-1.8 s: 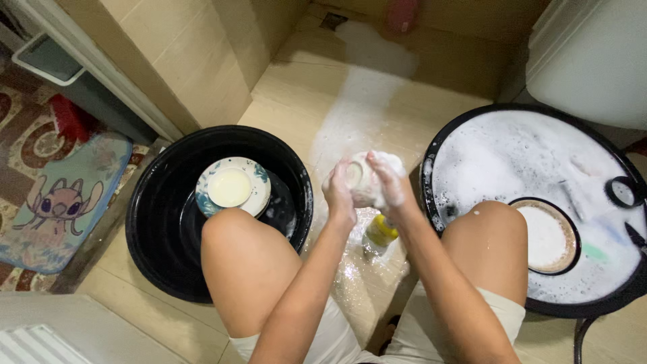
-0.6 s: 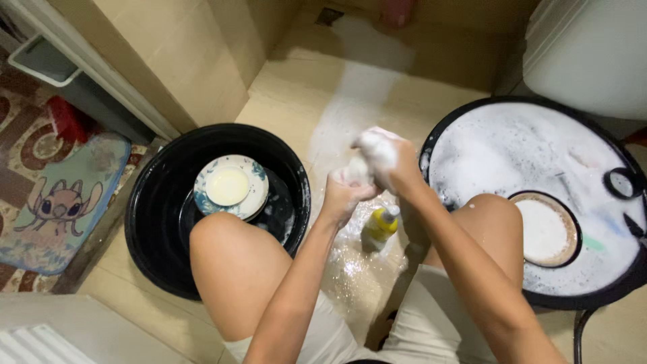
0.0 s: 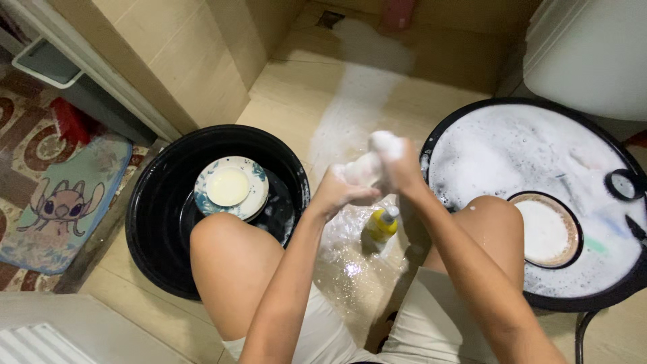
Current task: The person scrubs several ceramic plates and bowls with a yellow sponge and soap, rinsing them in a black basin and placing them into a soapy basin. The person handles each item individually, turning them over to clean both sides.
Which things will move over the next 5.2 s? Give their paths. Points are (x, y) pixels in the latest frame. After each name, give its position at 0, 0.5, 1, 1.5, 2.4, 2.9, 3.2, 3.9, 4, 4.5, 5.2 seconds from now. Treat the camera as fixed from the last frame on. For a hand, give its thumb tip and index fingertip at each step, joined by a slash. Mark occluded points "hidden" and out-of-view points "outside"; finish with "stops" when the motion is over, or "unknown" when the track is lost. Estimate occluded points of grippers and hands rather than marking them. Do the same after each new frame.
small pink patterned bowl: (364, 172) (367, 173) (365, 171) (367, 171) (380, 169) (364, 171) (362, 177) (355, 173) (356, 172) (360, 177) (353, 162)
yellow sponge: (382, 146) (383, 145) (388, 141) (386, 142) (389, 150) (391, 155) (382, 143) (357, 175) (352, 186) (382, 163) (389, 160)
left hand: (375, 196)/(375, 178) (373, 195)/(377, 179) (376, 196)/(379, 174) (375, 199)/(378, 178) (399, 196)/(399, 175) (342, 158)/(357, 148) (345, 161)/(368, 149) (341, 153)/(368, 147) (338, 150)/(364, 143) (346, 155)/(369, 151) (326, 150)/(345, 133)
right hand: (376, 148)/(373, 157) (373, 145)/(374, 156) (376, 139)/(371, 151) (377, 143)/(374, 151) (408, 130)/(378, 150) (376, 157)/(385, 163) (362, 154)/(375, 139) (351, 176)/(352, 165) (348, 192)/(353, 182) (365, 175)/(370, 171) (365, 165)/(380, 157)

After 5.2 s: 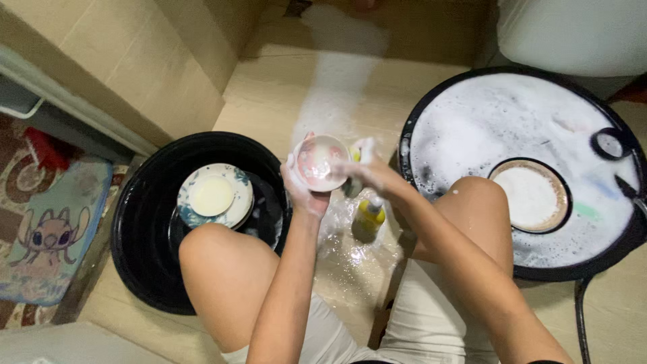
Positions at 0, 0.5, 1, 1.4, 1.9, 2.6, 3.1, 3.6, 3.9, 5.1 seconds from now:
small pink patterned bowl: (321, 164) (440, 125) (470, 154) hidden hidden hidden hidden hidden hidden hidden
yellow sponge: (358, 158) (461, 107) (433, 103) (411, 100) (317, 171) (322, 181) (350, 166) (322, 183) (323, 190) (328, 173)
small cream dish: (211, 195) (211, 195) (211, 195) (211, 195) (210, 201) (225, 208) (243, 154) (325, 183) (326, 191) (344, 170)
left hand: (291, 156)/(310, 135) (323, 164)/(332, 156) (321, 172)/(332, 169) (298, 168)/(305, 166) (228, 220)/(223, 206) (221, 219)/(194, 214) (237, 172)/(226, 152) (308, 193)/(310, 187) (310, 197)/(309, 186) (308, 162)/(322, 161)
right hand: (334, 166)/(349, 155) (457, 119)/(461, 111) (476, 134)/(484, 127) (403, 111)/(411, 104) (307, 181)/(313, 176) (312, 190)/(317, 184) (345, 161)/(361, 148) (352, 156)/(355, 162) (364, 166)/(375, 171) (324, 182)/(324, 166)

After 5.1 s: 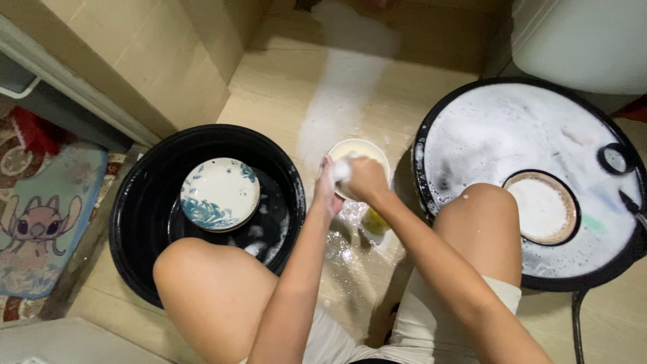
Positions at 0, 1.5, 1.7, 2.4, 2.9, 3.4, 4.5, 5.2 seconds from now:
yellow sponge: (344, 169) (349, 191) (368, 166) (361, 157) (366, 188) (359, 193) (385, 161) (376, 139)
small cream dish: (358, 168) (349, 172) (350, 181) (361, 183) (346, 172) (348, 168) (352, 157) (363, 160)
left hand: (324, 157)/(336, 157) (319, 153)/(325, 144) (327, 157)/(334, 150) (337, 152)/(343, 167) (323, 153)/(327, 146) (320, 153)/(324, 150) (329, 159)/(310, 147) (364, 182)/(366, 157)
right hand: (339, 178)/(339, 162) (339, 191)/(340, 180) (354, 181)/(358, 182) (349, 176)/(347, 166) (362, 190)/(364, 196) (352, 189)/(350, 186) (368, 156)/(370, 140) (363, 146)/(367, 144)

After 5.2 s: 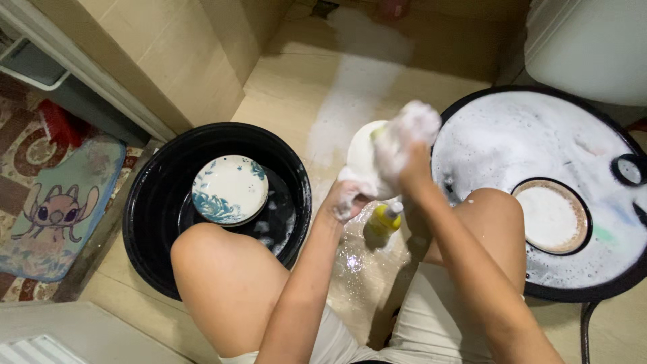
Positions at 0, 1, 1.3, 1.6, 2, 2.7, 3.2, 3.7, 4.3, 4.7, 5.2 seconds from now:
yellow sponge: (386, 140) (396, 140) (379, 154) (402, 139) (406, 133) (378, 146) (395, 126) (403, 140) (409, 153) (430, 163) (522, 108)
small cream dish: (374, 157) (377, 170) (373, 182) (379, 164) (381, 159) (363, 169) (370, 155) (370, 148) (381, 153) (400, 149) (476, 127)
left hand: (374, 182)/(376, 158) (383, 196)/(386, 173) (380, 189)/(385, 176) (382, 184)/(384, 173) (382, 179)/(381, 172) (377, 182)/(376, 174) (373, 177)/(374, 168) (390, 172)/(389, 164) (395, 182)/(404, 167) (398, 187)/(410, 171) (379, 171)/(378, 144)
right hand: (374, 145)/(378, 144) (386, 135)/(385, 135) (375, 164)/(377, 153) (391, 133)/(391, 142) (397, 126)/(395, 128) (382, 135)/(383, 135) (387, 119)/(379, 119) (382, 149)/(372, 151) (406, 137)/(389, 134) (423, 129)/(404, 139) (510, 117)/(511, 115)

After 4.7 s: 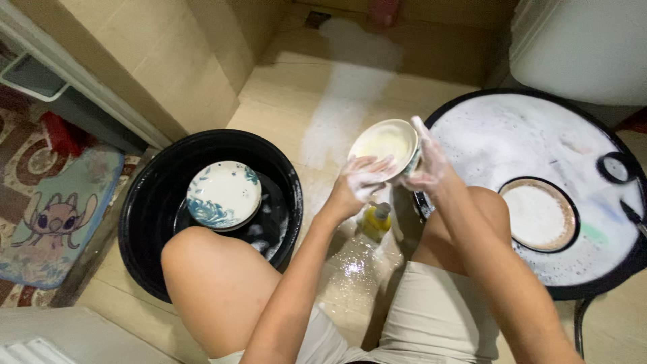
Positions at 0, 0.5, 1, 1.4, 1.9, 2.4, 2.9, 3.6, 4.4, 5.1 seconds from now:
yellow sponge: (413, 164) (503, 109) (502, 133) (380, 121) (304, 183) (313, 192) (306, 192) (309, 198) (340, 179) (328, 195)
small cream dish: (384, 151) (460, 129) (471, 160) hidden hidden hidden hidden hidden hidden hidden
white plate with blue floral pattern: (224, 195) (224, 195) (224, 195) (224, 195) (223, 194) (221, 197) (231, 217) (232, 218) (240, 189) (320, 182)
left hand: (383, 188)/(393, 172) (366, 173)/(364, 146) (357, 182)/(356, 162) (276, 175)/(273, 167) (217, 227)/(212, 228) (217, 229)/(207, 232) (242, 246)/(234, 253) (220, 239)/(207, 241) (220, 198)/(210, 176) (281, 182)/(279, 182)
right hand: (406, 131)/(389, 141) (492, 119)/(494, 117) (489, 139)/(498, 136) (373, 133)/(372, 125) (295, 192)/(295, 182) (302, 201)/(303, 194) (296, 201)/(297, 194) (300, 208)/(297, 200) (330, 186)/(328, 177) (360, 164)/(362, 150)

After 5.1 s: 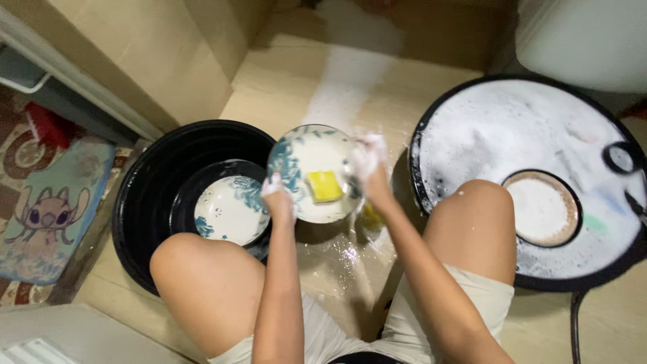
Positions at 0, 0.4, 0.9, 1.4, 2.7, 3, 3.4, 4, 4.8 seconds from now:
yellow sponge: (325, 186) (323, 197) (326, 191) (310, 197) (314, 161) (316, 162) (304, 168) (312, 191) (306, 163)
white plate with blue floral pattern: (315, 173) (318, 185) (315, 180) (319, 170) (343, 184) (345, 185) (340, 183) (339, 173) (346, 181)
left hand: (276, 173)/(274, 173) (280, 176)/(284, 178) (275, 175)/(284, 179) (273, 168)/(286, 175) (295, 170)/(303, 173) (293, 167)/(305, 179) (291, 169)/(300, 176) (287, 167)/(299, 171) (290, 166)/(309, 182)
right hand: (354, 156)/(358, 141) (374, 183)/(380, 178) (355, 174)/(365, 158) (320, 208)/(320, 184) (322, 167)/(313, 160) (314, 161)/(311, 153) (302, 168)/(299, 161) (310, 198)/(311, 186) (307, 183)/(311, 172)

